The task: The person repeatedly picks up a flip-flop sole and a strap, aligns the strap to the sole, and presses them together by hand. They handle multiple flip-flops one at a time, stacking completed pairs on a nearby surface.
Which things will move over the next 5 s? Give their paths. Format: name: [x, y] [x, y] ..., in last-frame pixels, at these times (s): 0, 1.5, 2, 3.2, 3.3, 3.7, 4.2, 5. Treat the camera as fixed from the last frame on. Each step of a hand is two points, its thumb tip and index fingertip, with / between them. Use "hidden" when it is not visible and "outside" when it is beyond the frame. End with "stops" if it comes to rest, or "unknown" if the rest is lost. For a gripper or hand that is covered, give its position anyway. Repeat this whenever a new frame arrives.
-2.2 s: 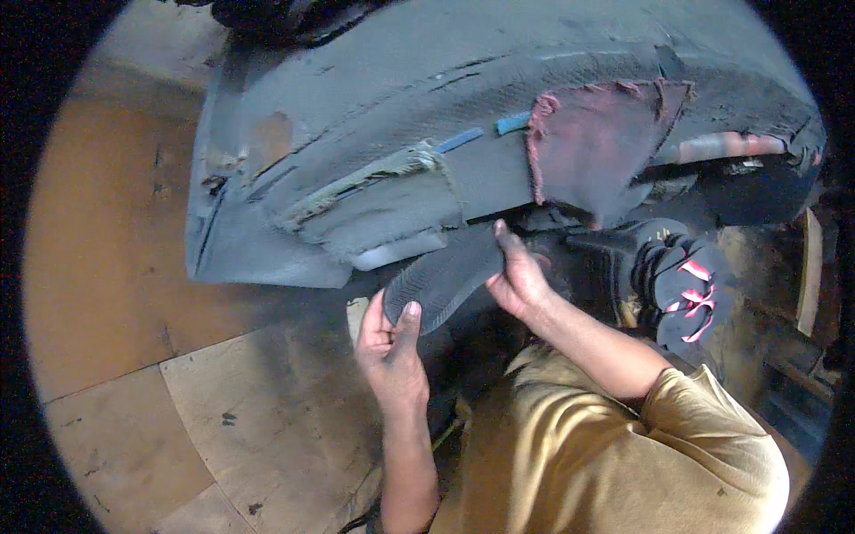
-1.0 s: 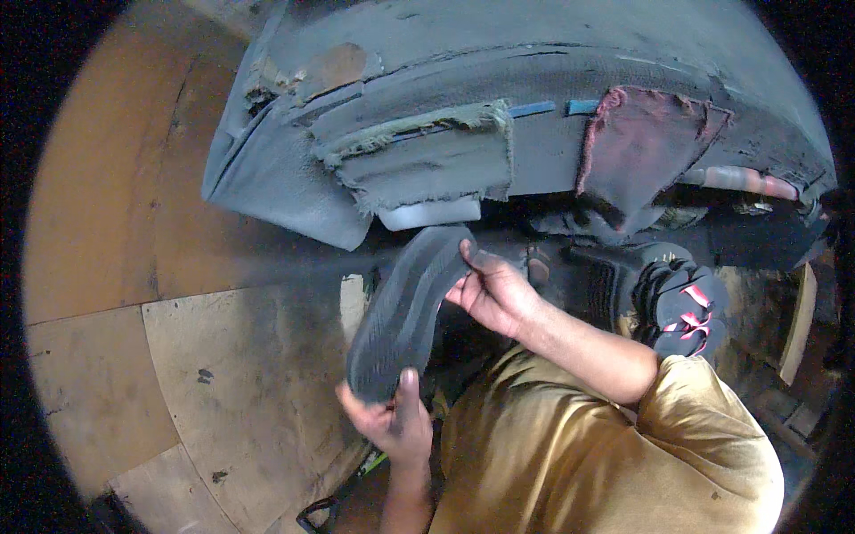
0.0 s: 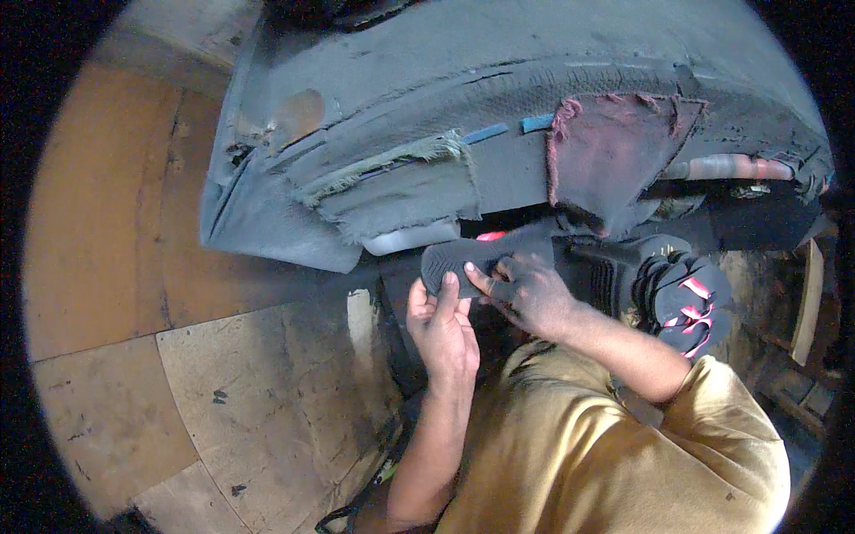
black flip-flop with pink strap: [484, 263] [654, 34] stops
black flip-flop with pink strap: hidden [198, 375] [428, 282] [428, 306] [426, 302] [440, 277] [425, 315] [449, 289]
left hand: [451, 275]/[444, 265] [86, 391]/[106, 329] [437, 275]/[421, 261] [434, 324]/[401, 303] [433, 314]/[399, 291] [446, 266]/[432, 258] [430, 348]/[403, 330] [443, 277]/[425, 261]
right hand: [494, 304]/[470, 270] [501, 372]/[507, 275] [454, 335]/[428, 299] [442, 322]/[422, 301] [440, 317]/[424, 288] [469, 323]/[448, 290] [458, 312]/[453, 260] [478, 267]/[470, 284]

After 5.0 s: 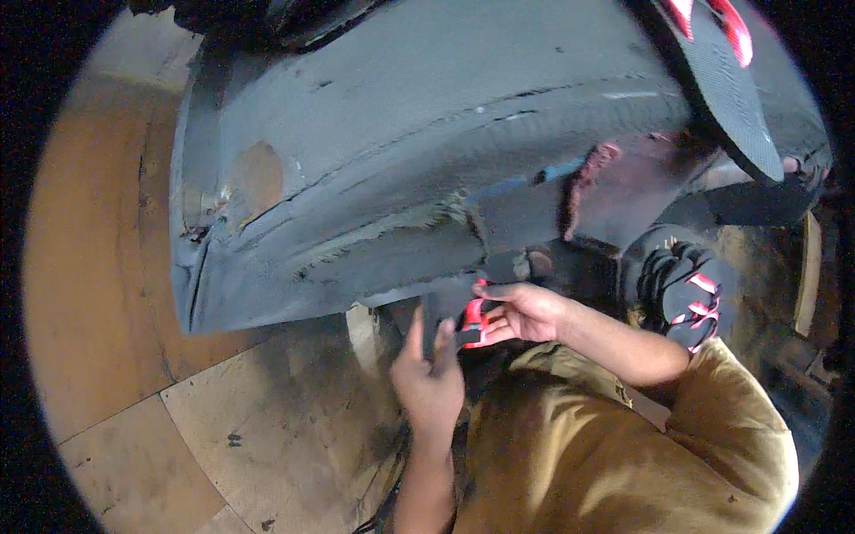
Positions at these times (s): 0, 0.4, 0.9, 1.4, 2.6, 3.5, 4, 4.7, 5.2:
black flip-flop with pink strap: [452, 318] [420, 381] [417, 361] [452, 308] [451, 350] [463, 310] [425, 327] [470, 316] [441, 311]
left hand: [446, 314]/[425, 294] [421, 427]/[389, 401] [434, 409]/[397, 383] [438, 305]/[422, 294] [472, 406]/[432, 378] [470, 340]/[439, 306] [429, 332]/[400, 308] [464, 305]/[454, 276] [448, 317]/[417, 298]
right hand: [480, 287]/[472, 304] [442, 327]/[435, 325] [433, 310]/[419, 302] [488, 286]/[477, 306] [475, 361]/[443, 308] [487, 322]/[454, 308] [460, 379]/[431, 335] [477, 343]/[453, 278] [460, 319]/[447, 304]

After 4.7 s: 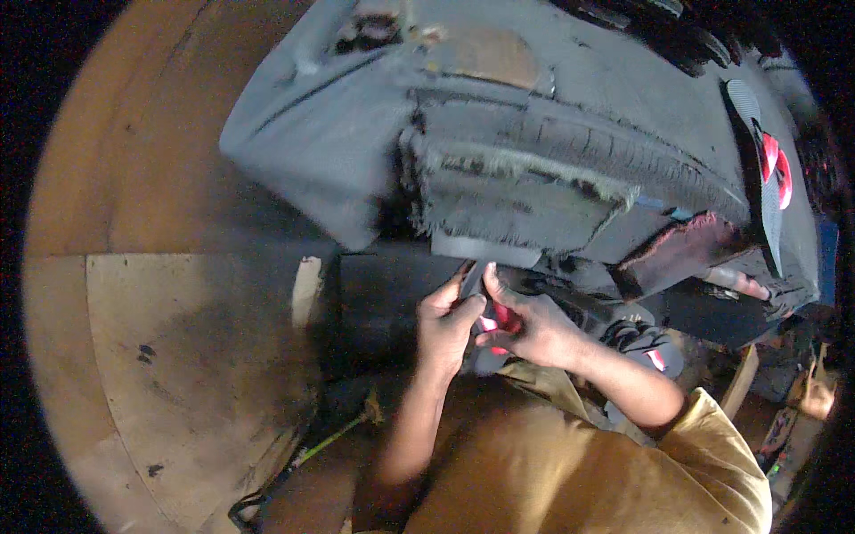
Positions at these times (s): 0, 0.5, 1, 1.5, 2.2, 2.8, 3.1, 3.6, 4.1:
black flip-flop with pink strap: [481, 307] [464, 291] [466, 321] [463, 305] [467, 294] [467, 306] [468, 357] [481, 335] [452, 322]
left hand: [483, 294]/[480, 264] [481, 297]/[458, 267] [476, 277]/[458, 270] [442, 332]/[430, 304] [495, 294]/[466, 271] [486, 329]/[469, 302] [480, 410]/[451, 383] [468, 405]/[435, 357] [475, 313]/[458, 272]
right hand: [477, 337]/[479, 266] [468, 307]/[465, 287] [459, 354]/[451, 301] [503, 311]/[510, 272] [483, 274]/[471, 269] [490, 284]/[474, 279] [499, 329]/[479, 283] [486, 342]/[501, 288] [451, 373]/[437, 325]

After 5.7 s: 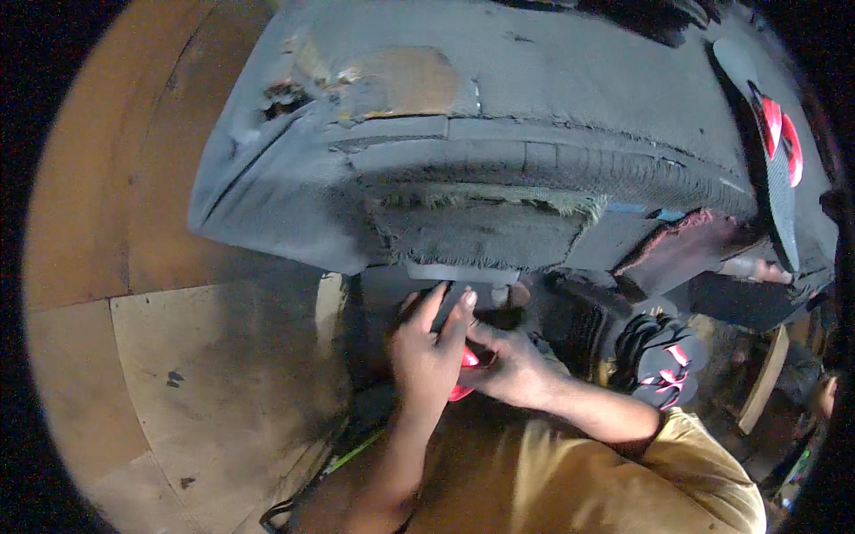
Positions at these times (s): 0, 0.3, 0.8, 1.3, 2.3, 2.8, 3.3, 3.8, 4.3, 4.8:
black flip-flop with pink strap: [457, 334] [514, 315] [362, 394] [521, 306] [477, 333] [459, 311] [451, 364] [505, 339] [490, 301] [496, 386]
left hand: [464, 303]/[450, 288] [449, 346]/[443, 316] [359, 443]/[307, 431] [485, 340]/[463, 292] [484, 313]/[457, 293] [445, 349]/[434, 320] [431, 449]/[412, 425] [478, 314]/[477, 312] [448, 353]/[426, 317] [434, 369]/[444, 354]
right hand: [460, 378]/[452, 314] [498, 370]/[464, 333] [394, 477]/[340, 475] [574, 300]/[561, 292] [514, 361]/[514, 361] [530, 278]/[530, 280] [476, 322]/[471, 313] [495, 305]/[480, 300] [502, 350]/[470, 322] [537, 384]/[529, 354]

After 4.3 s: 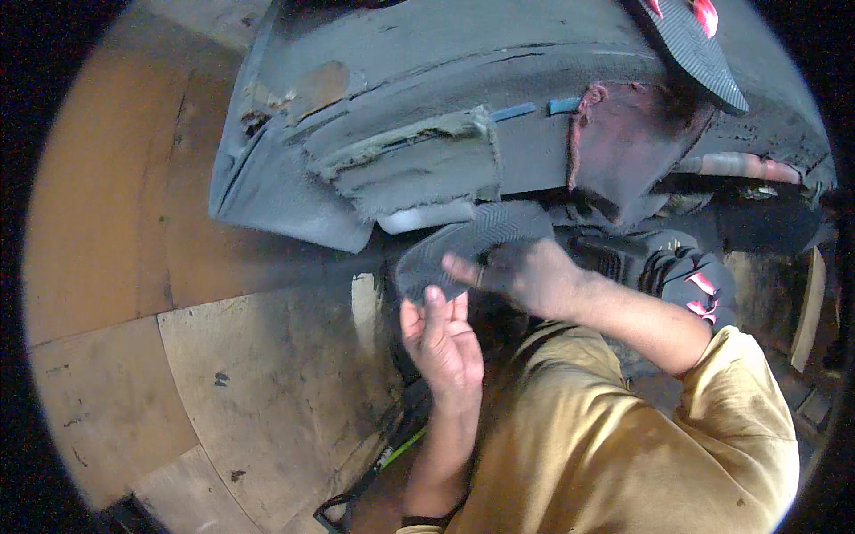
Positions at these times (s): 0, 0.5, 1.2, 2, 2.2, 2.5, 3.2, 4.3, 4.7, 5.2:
black flip-flop with pink strap: [695, 47] [695, 47] [695, 47] [695, 47] [695, 47] [695, 47] [695, 47] [639, 134] [628, 142] [719, 298]
black flip-flop with pink strap: [470, 247] [503, 331] [461, 261] [433, 267] [418, 294] [414, 335] [531, 181] [513, 145] [523, 89] [702, 227]
left hand: [434, 295]/[415, 271] [437, 321]/[447, 309] [445, 250]/[430, 235] [390, 301]/[372, 282] [375, 350]/[351, 333] [390, 419]/[352, 409] [508, 198]/[490, 155] [540, 276]/[481, 213] [619, 165]/[563, 110] [710, 295]/[706, 288]
right hand: [499, 295]/[457, 270] [544, 326]/[532, 298] [461, 296]/[459, 251] [470, 314]/[427, 272] [460, 339]/[406, 306] [464, 368]/[403, 367] [609, 330]/[610, 271] [620, 258]/[639, 195] [597, 253]/[633, 186] [709, 360]/[719, 322]

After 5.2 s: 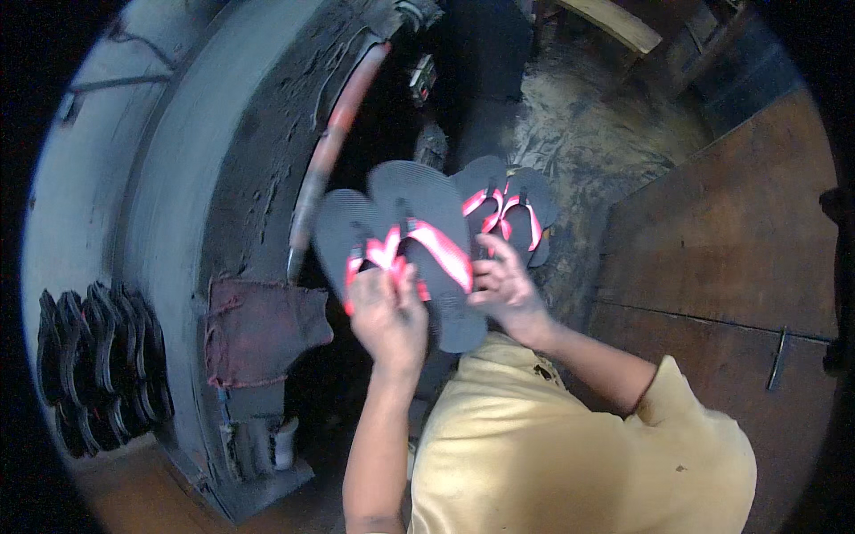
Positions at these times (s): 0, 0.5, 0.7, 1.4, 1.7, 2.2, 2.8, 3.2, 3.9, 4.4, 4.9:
black flip-flop with pink strap: [427, 251] [513, 260] [503, 238] [483, 238] stops
black flip-flop with pink strap: [355, 247] [509, 202] [503, 194] [496, 194] stops
black flip-flop with gold strap: [43, 324] [43, 324] [43, 324] [43, 324] [43, 324] [271, 366] [321, 410] [317, 428] [322, 416] [325, 409] [322, 444]
left hand: [409, 271]/[396, 279] [505, 238]/[516, 224] [503, 236]/[498, 212] [377, 376]/[368, 364] [84, 386]/[102, 382] [247, 433]/[267, 427] [313, 415]/[305, 415] [314, 434]/[302, 435] [311, 423]/[313, 420] [316, 411]/[315, 411] [333, 460]/[317, 462]
right hand: [485, 290]/[480, 236] [556, 234]/[574, 216] [541, 212]/[565, 191] [549, 246]/[558, 246] [518, 176]/[524, 167] [322, 421]/[264, 378] [354, 428]/[320, 418] [341, 435]/[311, 434] [350, 425]/[327, 421] [351, 421]/[324, 415] [364, 455]/[323, 448]

